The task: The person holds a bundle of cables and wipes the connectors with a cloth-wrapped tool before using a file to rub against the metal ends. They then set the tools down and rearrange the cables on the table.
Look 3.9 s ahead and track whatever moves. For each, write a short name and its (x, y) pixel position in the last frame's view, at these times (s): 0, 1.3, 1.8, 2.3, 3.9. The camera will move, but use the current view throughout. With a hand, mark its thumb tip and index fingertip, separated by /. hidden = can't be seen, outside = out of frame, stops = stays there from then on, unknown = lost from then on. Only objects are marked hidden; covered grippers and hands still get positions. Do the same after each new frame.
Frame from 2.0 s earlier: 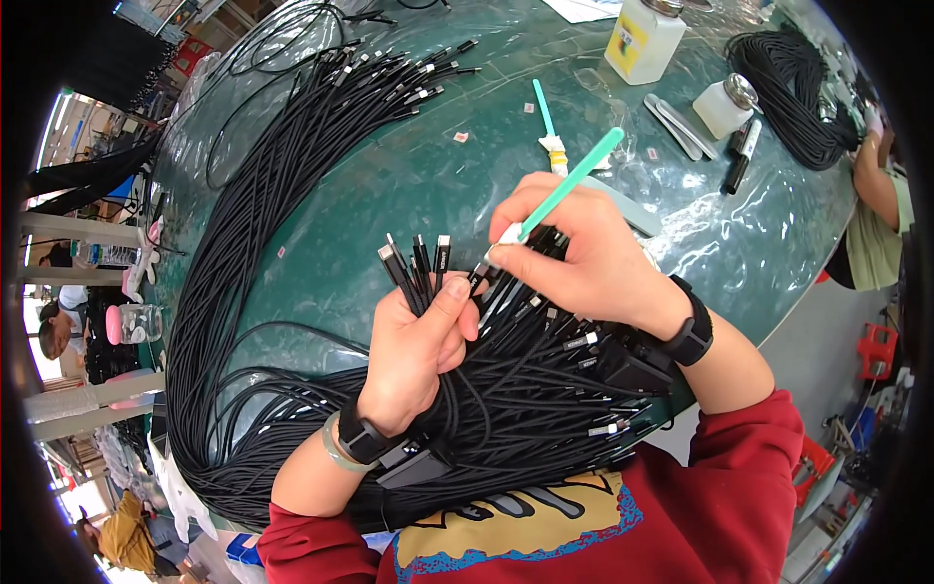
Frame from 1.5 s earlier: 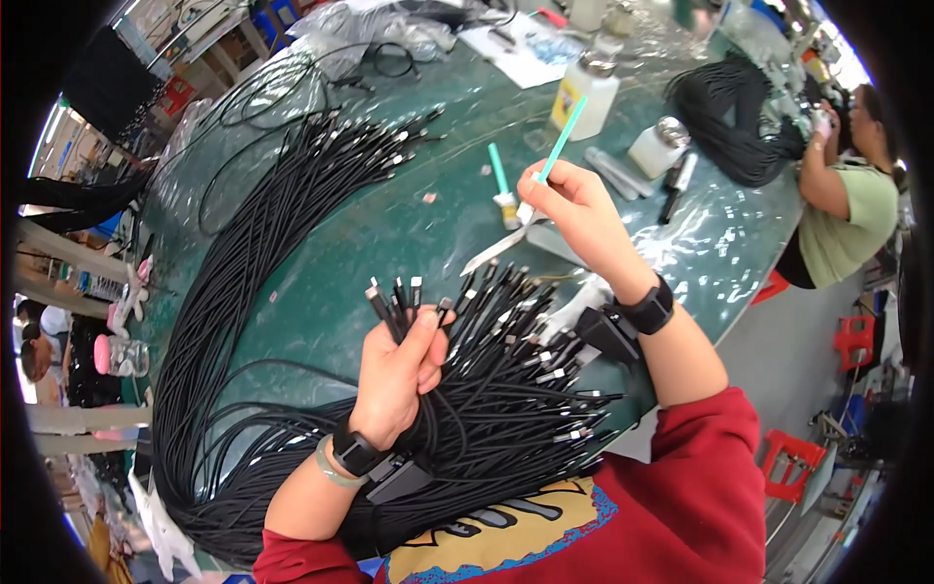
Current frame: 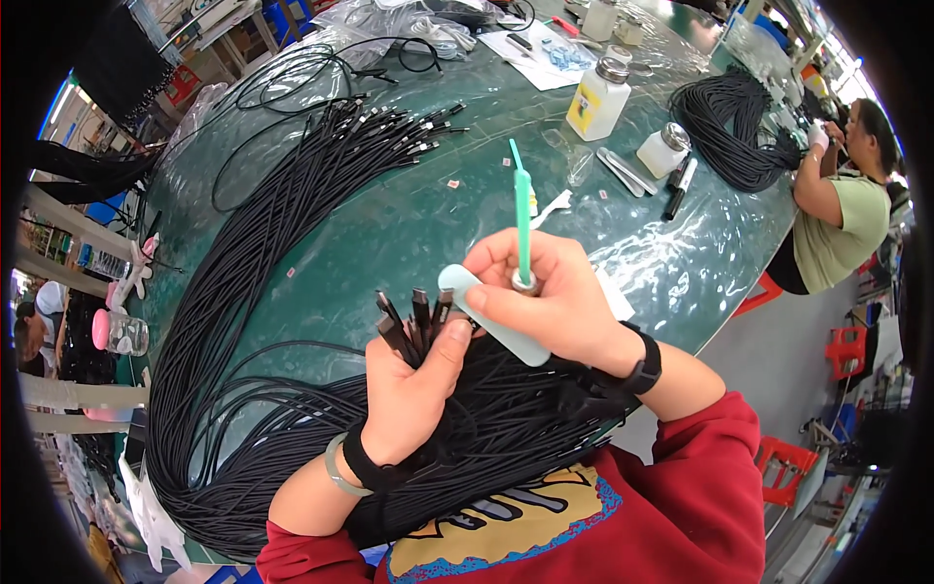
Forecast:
bunch of black USB cables: (417, 336) (428, 346) stops
green-handled cloth-wrapped tool: (522, 241) (547, 259) (520, 238) (527, 210) (546, 282)
pale blue flat file: (493, 317) (517, 330) (497, 313) (503, 281) (526, 338)
right hand: (474, 293)/(468, 269) (499, 314)/(485, 289) (473, 295)/(462, 267) (484, 262)/(475, 234) (500, 315)/(488, 285)

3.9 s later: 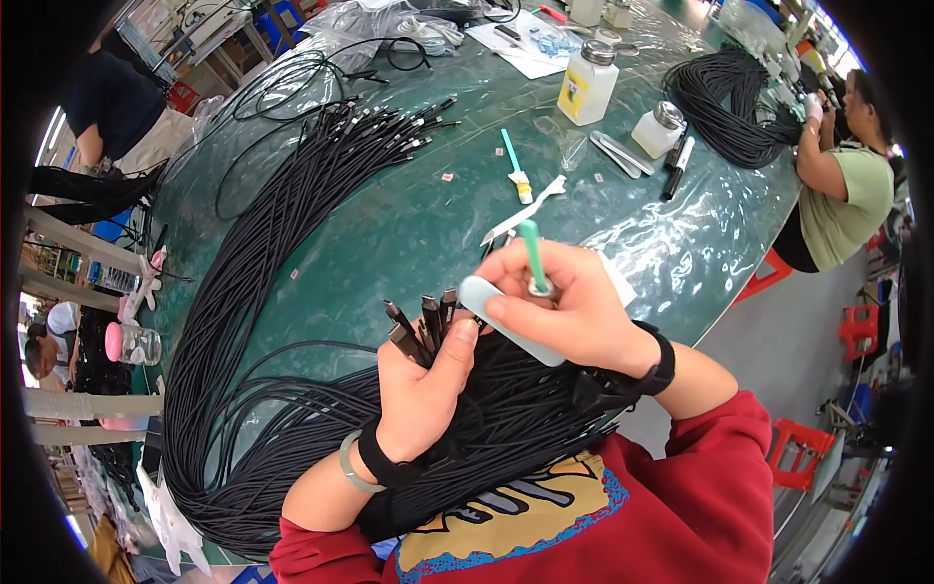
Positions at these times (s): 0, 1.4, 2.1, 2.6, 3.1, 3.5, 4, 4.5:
bunch of black USB cables: (426, 339) (423, 348) (422, 311) (431, 354) (439, 355) (434, 333) (424, 363) (440, 368)
green-handled cloth-wrapped tool: (536, 266) (537, 265) (616, 244) (573, 285) (559, 273) (591, 247) (578, 297) (550, 259)
pale blue flat file: (511, 321) (510, 327) (569, 315) (536, 348) (523, 341) (544, 321) (538, 352) (515, 322)
left hand: (467, 329)/(483, 331) (485, 352)/(483, 331) (444, 301)/(487, 302) (482, 345)/(500, 356) (488, 348)/(504, 362) (485, 343)/(508, 356) (493, 359)/(495, 339) (505, 363)/(506, 344)
right hand: (491, 302)/(478, 272) (492, 302)/(480, 274) (558, 288)/(543, 258) (520, 328)/(503, 304) (506, 318)/(489, 293) (530, 294)/(517, 267) (519, 333)/(508, 301) (503, 296)/(493, 266)

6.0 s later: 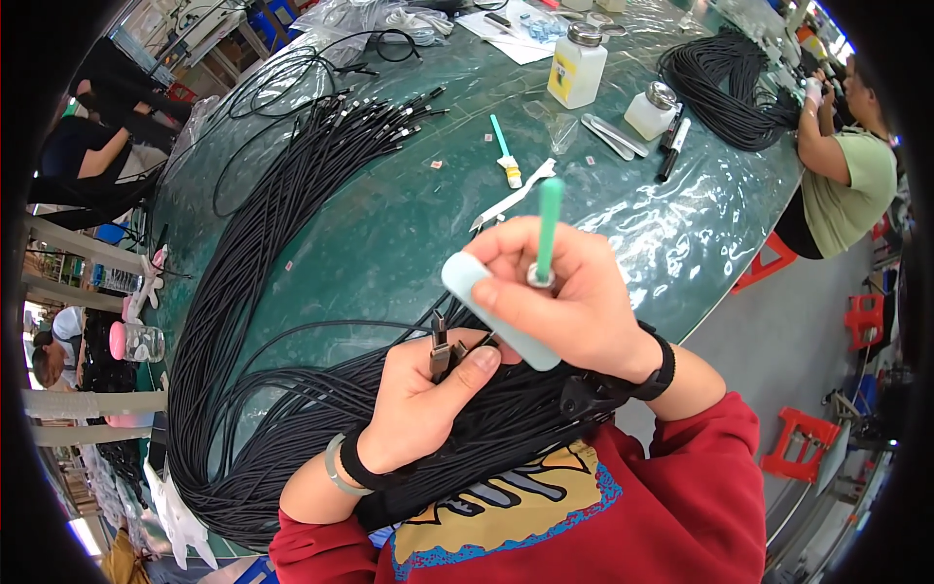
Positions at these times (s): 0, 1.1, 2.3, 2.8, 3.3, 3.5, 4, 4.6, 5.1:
bunch of black USB cables: (444, 359) (436, 352) (435, 352) (428, 347) (434, 319) (422, 307) (440, 329) (441, 346) (446, 337)
green-handled cloth-wrapped tool: (546, 241) (550, 270) (538, 278) (539, 272) (616, 183) (617, 181) (593, 244) (518, 254) (568, 220)
pale blue flat file: (501, 311) (509, 330) (506, 331) (510, 328) (603, 231) (606, 227) (557, 315) (493, 318) (518, 290)
left hand: (491, 353)/(507, 356) (471, 334)/(493, 356) (475, 335)/(495, 356) (472, 331)/(496, 355) (472, 310)/(501, 296) (454, 301)/(496, 289) (483, 331)/(505, 319) (498, 356)/(509, 358) (492, 338)/(507, 346)
right hand: (490, 303)/(476, 271) (492, 312)/(478, 286) (488, 300)/(476, 274) (499, 296)/(487, 271) (593, 212)/(591, 202) (595, 209)/(593, 201) (540, 297)/(526, 269) (486, 304)/(473, 280) (503, 269)/(492, 240)

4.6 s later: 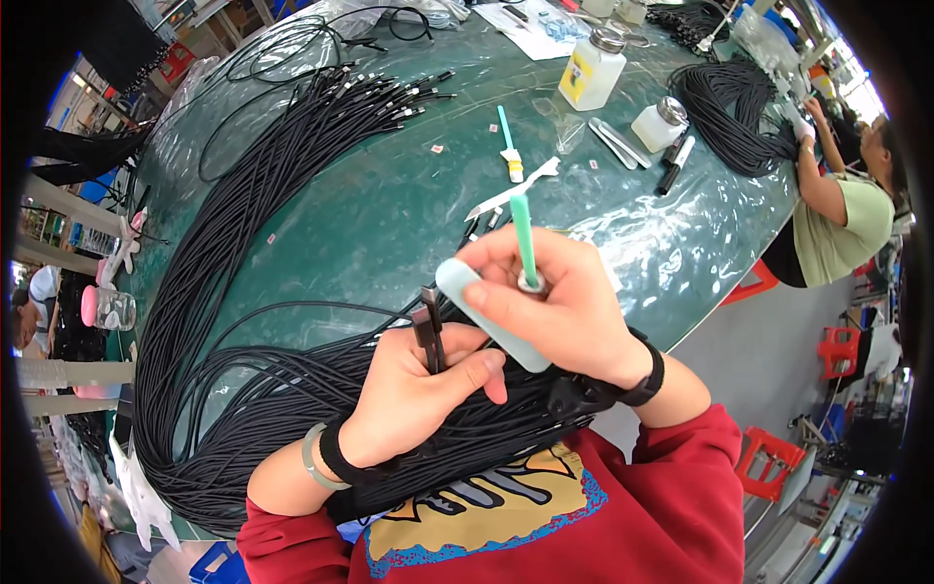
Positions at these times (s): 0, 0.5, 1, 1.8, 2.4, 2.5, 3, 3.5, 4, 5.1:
bunch of black USB cables: (432, 339) (438, 330) (437, 328) (431, 325) (437, 330) (438, 332) (449, 339) (415, 298) (421, 327) (416, 322)
green-handled cloth-wrapped tool: (525, 251) (580, 223) (555, 279) (554, 257) (540, 256) (521, 219) (543, 211) (615, 246) (592, 258) (601, 232)
pale blue flat file: (492, 315) (520, 289) (510, 329) (509, 322) (503, 324) (488, 296) (500, 282) (554, 313) (539, 324) (538, 299)
left hand: (492, 354)/(502, 358) (487, 336)/(501, 345) (472, 331)/(493, 348) (469, 333)/(485, 352) (477, 340)/(493, 359) (479, 341)/(494, 361) (488, 344)/(503, 361) (439, 301)/(492, 288) (457, 320)/(487, 328) (457, 317)/(479, 310)
right hand: (487, 299)/(475, 273) (508, 265)/(499, 234) (494, 308)/(481, 280) (486, 293)/(475, 266) (485, 294)/(469, 272) (477, 274)/(463, 257) (490, 261)/(480, 238) (542, 288)/(528, 258) (526, 304)/(514, 273) (526, 270)/(514, 238)

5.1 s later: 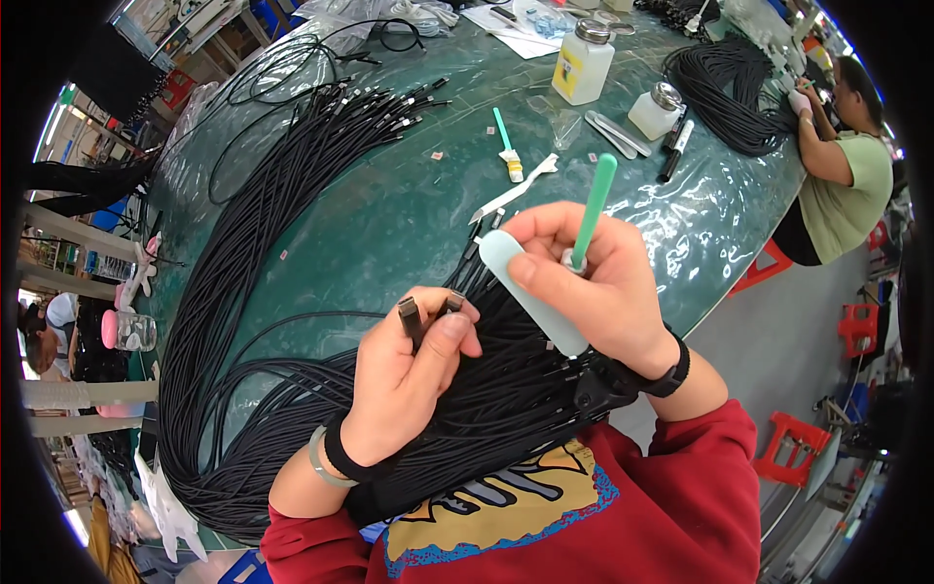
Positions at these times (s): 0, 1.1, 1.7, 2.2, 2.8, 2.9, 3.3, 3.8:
bunch of black USB cables: (419, 324) (444, 335) (452, 328) (454, 330) (457, 333) (458, 334) (458, 329) (420, 299)
green-handled cloth-wrapped tool: (590, 222) (540, 269) (597, 258) (559, 289) (544, 286) (524, 258) (558, 294) (609, 231)
pale blue flat file: (533, 293) (500, 333) (542, 318) (525, 344) (516, 337) (499, 319) (529, 342) (558, 298)
left hand: (456, 317)/(479, 309) (472, 337)/(506, 387) (480, 336)/(508, 388) (483, 337)/(510, 389) unknown
right hand: (518, 266)/(505, 236) (479, 298)/(467, 269) (527, 296)/(514, 269) (509, 335)/(492, 310) (498, 321)/(483, 295) (488, 298)/(476, 275) (510, 325)/(493, 301) (541, 272)/(531, 241)

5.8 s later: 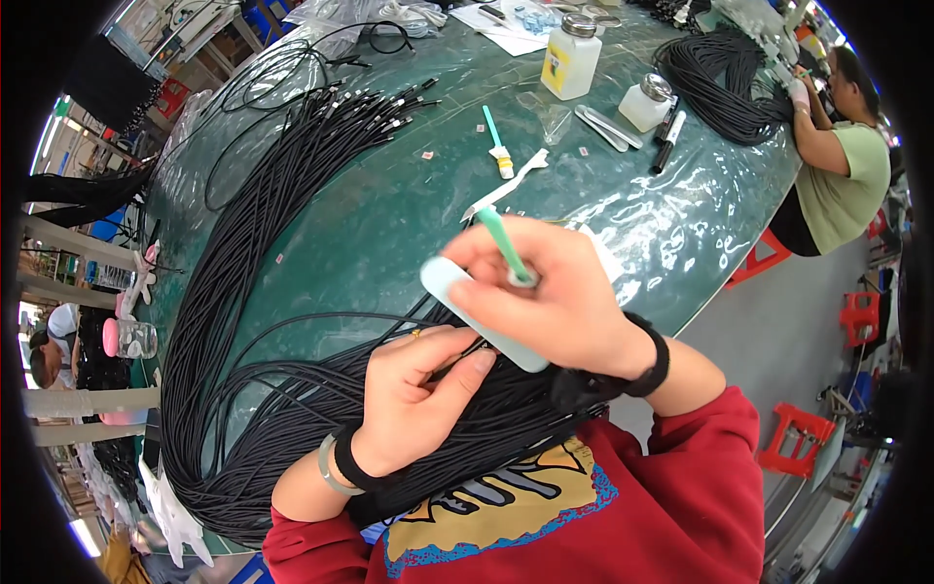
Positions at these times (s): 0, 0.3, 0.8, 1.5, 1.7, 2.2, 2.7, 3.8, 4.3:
bunch of black USB cables: (455, 358) (458, 356) (478, 324) (458, 344) (442, 328) (458, 306) (449, 294) (433, 282) (437, 292)
green-handled cloth-wrapped tool: (508, 253) (523, 273) (556, 261) (560, 320) (551, 300) (594, 194) hidden hidden (518, 184)
pale blue flat file: (483, 314) (495, 326) (511, 315) (491, 315) (514, 299) (608, 226) hidden hidden (550, 210)
white cloth-wrapped tweezers: (506, 187) (506, 187) (506, 187) (506, 187) (506, 187) (506, 187) (484, 203) (462, 180) (418, 222)
left hand: (485, 358)/(491, 339) (481, 356)/(483, 338) (469, 336)/(489, 346) (439, 316)/(476, 369) (421, 308)/(461, 366) (452, 309)/(485, 304) (454, 302)/(463, 296) (435, 297)/(449, 284) (442, 308)/(449, 289)
right hand: (472, 297)/(460, 270) (472, 289)/(463, 263) (494, 286)/(480, 259) (503, 321)/(492, 289) (522, 301)/(511, 273) (603, 219)/(603, 205) (510, 188)/(507, 182) (519, 169)/(512, 198) (491, 194)/(499, 259)

